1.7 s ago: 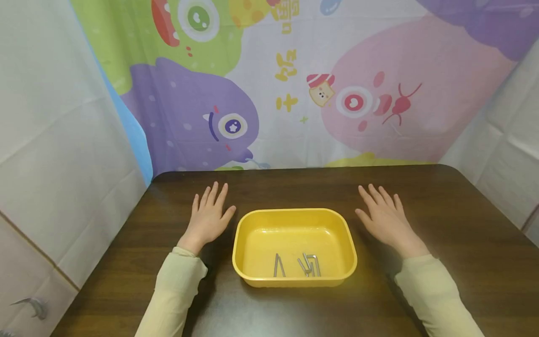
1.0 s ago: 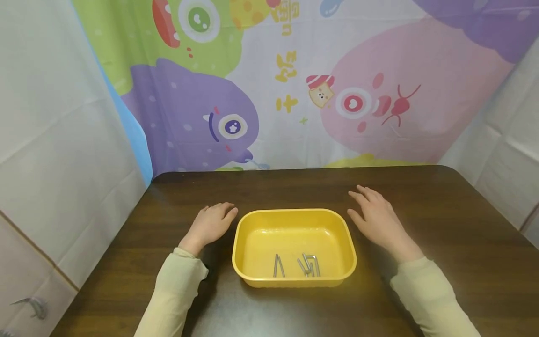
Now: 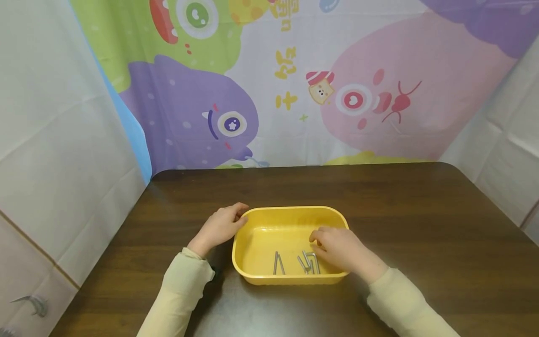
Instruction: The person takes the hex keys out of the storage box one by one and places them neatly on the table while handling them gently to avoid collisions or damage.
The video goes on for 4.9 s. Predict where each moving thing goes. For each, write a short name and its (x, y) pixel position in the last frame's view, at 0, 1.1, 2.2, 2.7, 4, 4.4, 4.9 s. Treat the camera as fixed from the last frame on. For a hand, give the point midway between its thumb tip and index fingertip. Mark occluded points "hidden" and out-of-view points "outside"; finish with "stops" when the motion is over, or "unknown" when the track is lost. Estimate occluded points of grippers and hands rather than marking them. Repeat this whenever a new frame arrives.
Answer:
silver L-shaped hex key: (318, 262) (322, 265) (320, 252) (325, 236) (362, 223) (364, 229) (365, 240)
right hand: (308, 241) (314, 252) (316, 244) (322, 231) (352, 209) (352, 214) (350, 224)

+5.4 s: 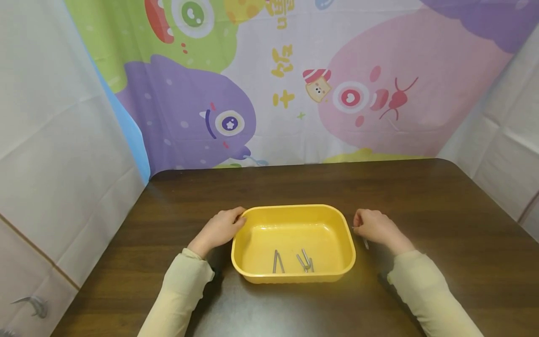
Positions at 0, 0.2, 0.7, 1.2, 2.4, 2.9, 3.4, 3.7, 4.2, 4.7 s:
right hand: (349, 225) (349, 226) (351, 227) (352, 229) (352, 229) (352, 229) (352, 229) (352, 227) (354, 219) (351, 210)

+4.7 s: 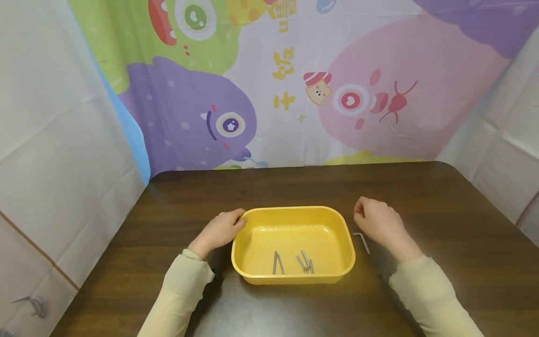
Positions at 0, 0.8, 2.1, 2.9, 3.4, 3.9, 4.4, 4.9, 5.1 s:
silver L-shaped hex key: (306, 259) (306, 259) (304, 256) (309, 256) (312, 255) (315, 249) (319, 243) (329, 239) (336, 233)
right hand: (351, 212) (323, 225) (306, 264) (306, 260) (308, 249) (310, 245) (317, 239) (325, 227) (329, 222)

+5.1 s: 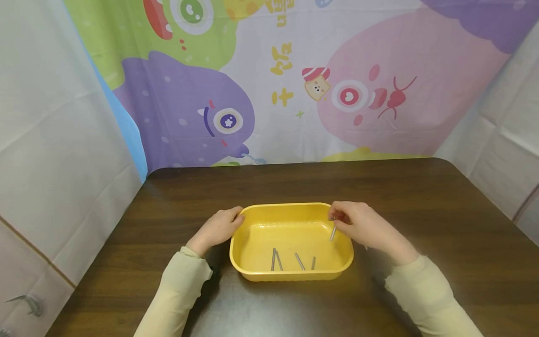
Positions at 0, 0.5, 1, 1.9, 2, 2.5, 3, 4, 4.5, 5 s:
silver L-shaped hex key: (334, 230) (345, 220) (355, 215) (371, 228) (372, 230) (374, 236) stops
right hand: (327, 219) (335, 208) (346, 206) (358, 218) (359, 219) (363, 226) (363, 228) (363, 229) (358, 218) (339, 214)

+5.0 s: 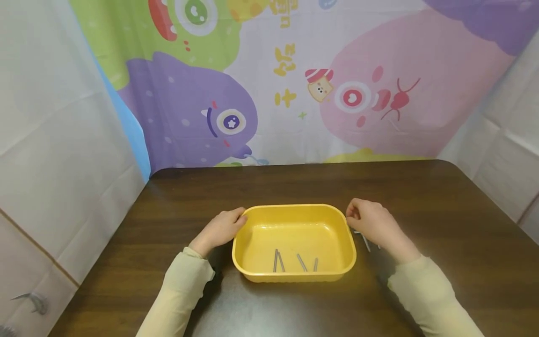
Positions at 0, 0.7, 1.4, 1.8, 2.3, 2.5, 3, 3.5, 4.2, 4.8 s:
silver L-shaped hex key: (302, 263) (302, 263) (302, 263) (302, 264) (302, 267) (302, 266) (302, 263) (302, 261) (309, 243) (325, 227)
right hand: (342, 215) (307, 247) (306, 257) (301, 258) (299, 262) (301, 261) (303, 260) (301, 256) (306, 234) (321, 218)

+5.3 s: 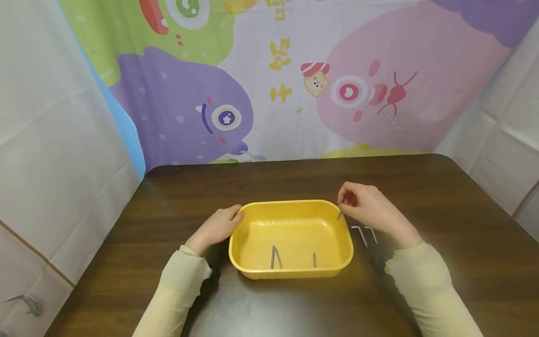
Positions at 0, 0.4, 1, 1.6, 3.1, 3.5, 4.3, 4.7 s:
silver L-shaped hex key: (341, 212) (351, 211) (370, 222) (380, 229) (386, 236) stops
right hand: (334, 203) (345, 202) (358, 212) (367, 219) (375, 226) (375, 225) (359, 211) (341, 211)

